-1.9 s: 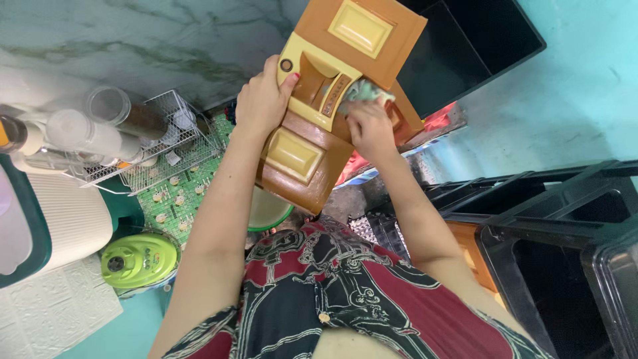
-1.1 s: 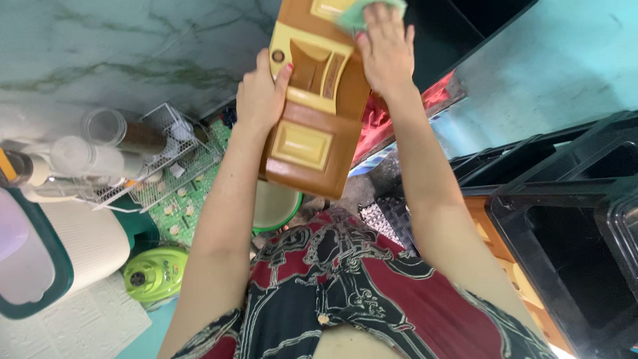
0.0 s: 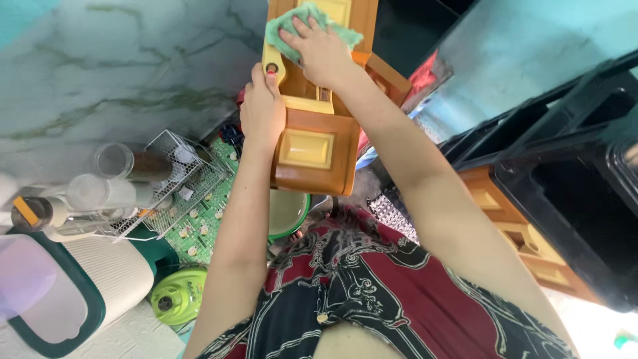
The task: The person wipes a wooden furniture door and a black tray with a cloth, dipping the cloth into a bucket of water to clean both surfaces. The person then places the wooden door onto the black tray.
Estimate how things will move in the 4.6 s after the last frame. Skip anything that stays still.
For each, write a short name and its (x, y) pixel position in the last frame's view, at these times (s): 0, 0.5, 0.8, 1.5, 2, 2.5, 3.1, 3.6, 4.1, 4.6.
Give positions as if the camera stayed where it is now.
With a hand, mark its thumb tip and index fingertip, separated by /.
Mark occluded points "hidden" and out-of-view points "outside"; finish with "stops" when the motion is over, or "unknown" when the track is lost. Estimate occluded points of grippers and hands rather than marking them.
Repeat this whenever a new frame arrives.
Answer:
black plastic drawer with brown and yellow front: (317, 92) (325, 117) (328, 114) (332, 100) (331, 100) (336, 93) (318, 82) (320, 87) (329, 87) (319, 89)
green cleaning cloth: (309, 30) (301, 82) (394, 146) (356, 170) (379, 109) (383, 106) (383, 130) (372, 102) (328, 160) (354, 111)
left hand: (271, 77)/(260, 67) (287, 78)/(281, 69) (295, 78)/(295, 88) (297, 69)/(298, 88) (295, 70)/(302, 94) (300, 72)/(301, 91) (274, 66)/(279, 77) (282, 64)/(291, 87) (288, 66)/(291, 86) (288, 69)/(297, 83)
right hand: (301, 63)/(285, 33) (320, 88)/(304, 71) (404, 150)/(390, 130) (339, 198)/(338, 172) (381, 104)/(389, 105) (385, 94)/(388, 102) (382, 121)/(384, 134) (340, 123)/(362, 97) (319, 186)/(308, 174) (334, 134)/(338, 109)

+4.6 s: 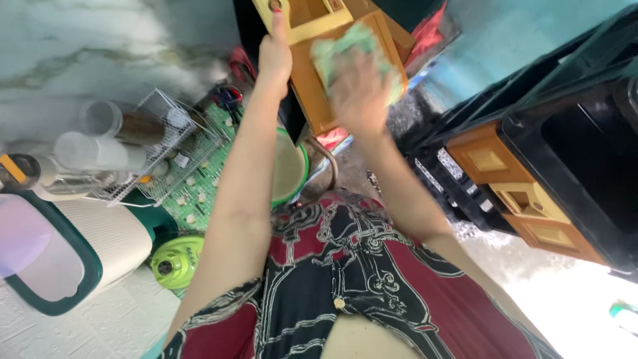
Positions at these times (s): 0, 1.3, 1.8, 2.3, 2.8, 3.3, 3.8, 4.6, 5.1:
black plastic drawer with brown and yellow front: (314, 42) (321, 34) (328, 45) (338, 58) (323, 63) (331, 67) (328, 73) (321, 59) (330, 68)
green cleaning cloth: (354, 62) (443, 71) (474, 73) outside (344, 78) (324, 95) (319, 14) (353, 6) (408, 110)
left hand: (279, 18)/(289, 37) (303, 113)/(301, 109) (326, 77)/(321, 71) (334, 35)/(332, 27) (255, 23)/(276, 24) (258, 26)/(270, 25) (251, 35)/(261, 31) (253, 35)/(260, 33) (255, 39)/(271, 33)
right hand: (333, 89)/(337, 60) (470, 68)/(455, 50) (522, 61)/(496, 33) outside (337, 100)/(337, 78) (322, 117)/(313, 99) (301, 41)/(310, 7) (347, 13)/(362, 18) (414, 105)/(411, 111)

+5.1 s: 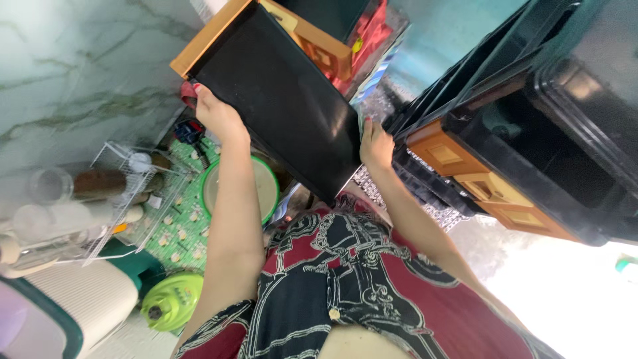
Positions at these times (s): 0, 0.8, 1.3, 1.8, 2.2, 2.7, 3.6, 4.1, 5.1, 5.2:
black plastic drawer with brown and yellow front: (279, 100) (273, 98) (235, 80) (239, 85) (240, 57) (250, 59) (266, 63) (250, 73) (265, 69) (266, 81)
green cleaning cloth: (363, 124) (349, 118) (244, 90) (341, 67) (324, 55) (226, 22) (343, 85) (342, 113) (293, 95) (315, 44)
left hand: (199, 88)/(215, 77) (289, 160)/(295, 148) (235, 133)/(246, 116) (213, 104)/(220, 101) (199, 39)/(199, 32) unknown
right hand: (367, 119)/(367, 124) (334, 142)/(350, 120) (245, 124)/(229, 103) (347, 47)/(336, 48) (356, 28)/(327, 16) (245, 25)/(247, 3) (356, 99)/(358, 96) (359, 99)/(353, 88) (296, 113)/(281, 83) (318, 67)/(320, 42)

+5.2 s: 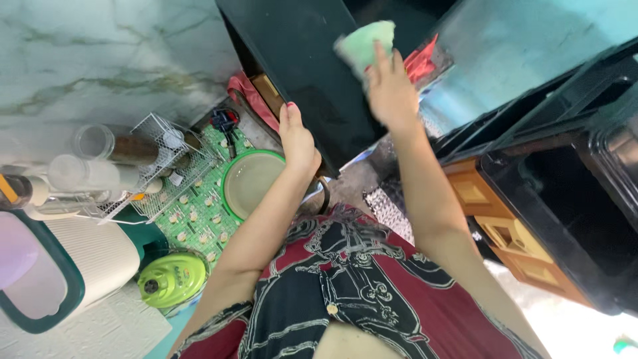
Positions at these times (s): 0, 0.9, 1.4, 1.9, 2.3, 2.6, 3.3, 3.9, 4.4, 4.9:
black plastic drawer with brown and yellow front: (309, 75) (298, 72) (292, 63) (297, 61) (293, 55) (286, 47) (291, 58) (301, 62) (302, 75) (301, 83)
green cleaning cloth: (366, 48) (259, 23) outside outside (320, 82) (303, 40) (331, 107) outside outside (316, 19)
left hand: (286, 103)/(289, 95) (272, 109)/(273, 106) (264, 94)/(270, 95) (263, 95)/(253, 85) (266, 94)/(245, 52) (276, 85)/(254, 56) (265, 89)/(251, 50) (277, 96)/(260, 62) outside/(226, 16) (203, 17)/(219, 31)
right hand: (364, 70)/(370, 47) (253, 55)/(234, 25) outside (307, 4)/outside (311, 117)/(311, 85) (287, 72)/(274, 41) (313, 129)/(302, 102) outside outside outside

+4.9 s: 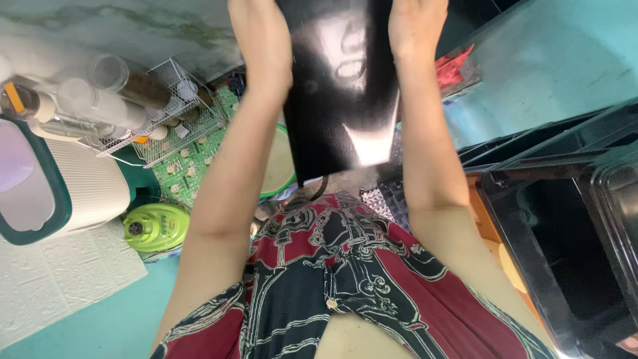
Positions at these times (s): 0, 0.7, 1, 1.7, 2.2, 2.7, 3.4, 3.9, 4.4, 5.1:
black plastic drawer with brown and yellow front: (339, 85) (342, 61) (337, 59) (277, 82) (274, 100) (286, 105) (290, 122) (275, 106) (292, 100) (298, 88)
green cleaning cloth: (371, 23) (381, 104) (386, 81) (439, 79) (338, 74) (336, 40) (353, 107) (352, 120) (371, 112) (375, 106)
left hand: outside/(269, 10) (314, 111)/(321, 92) (301, 115)/(313, 104) (116, 85)/(163, 63) (142, 108)/(171, 98) (166, 112)/(189, 113) (173, 107)/(190, 108) (168, 112)/(175, 108) (288, 138)/(240, 104) (289, 100)/(252, 73)
right hand: outside (355, 112)/(370, 81) (355, 87)/(363, 56) (476, 71)/(447, 44) (332, 72)/(328, 61) (319, 37)/(327, 16) (334, 104)/(344, 84) (332, 126)/(335, 101) (350, 106)/(366, 92) (368, 103)/(374, 90)

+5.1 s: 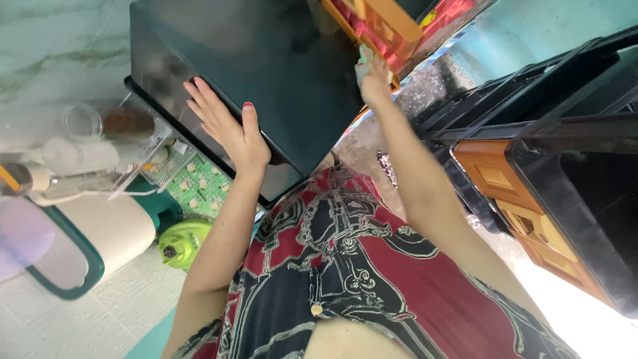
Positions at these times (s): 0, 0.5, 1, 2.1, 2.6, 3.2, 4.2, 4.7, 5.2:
black plastic drawer with brown and yellow front: (254, 85) (258, 76) (278, 65) (331, 34) (325, 32) (329, 27) (323, 59) (313, 85) (359, 75)
green cleaning cloth: (367, 68) (327, 96) (379, 78) (396, 78) (377, 98) (394, 89) (374, 120) (343, 169) (418, 94)
left hand: (247, 103)/(196, 83) (232, 62)/(182, 38) (243, 42)/(196, 14) (365, 127)/(372, 101) (363, 124)/(368, 99) (384, 120)/(395, 95) (404, 113)/(420, 92) (393, 114)/(395, 79) (413, 120)/(408, 99)
right hand: (358, 67)/(362, 49) (332, 98)/(346, 78) (377, 79)/(391, 76) (388, 83)/(396, 71) (379, 99)/(392, 89) (386, 96)/(386, 87) (365, 127)/(367, 120) (331, 189)/(330, 173) (395, 127)/(407, 94)

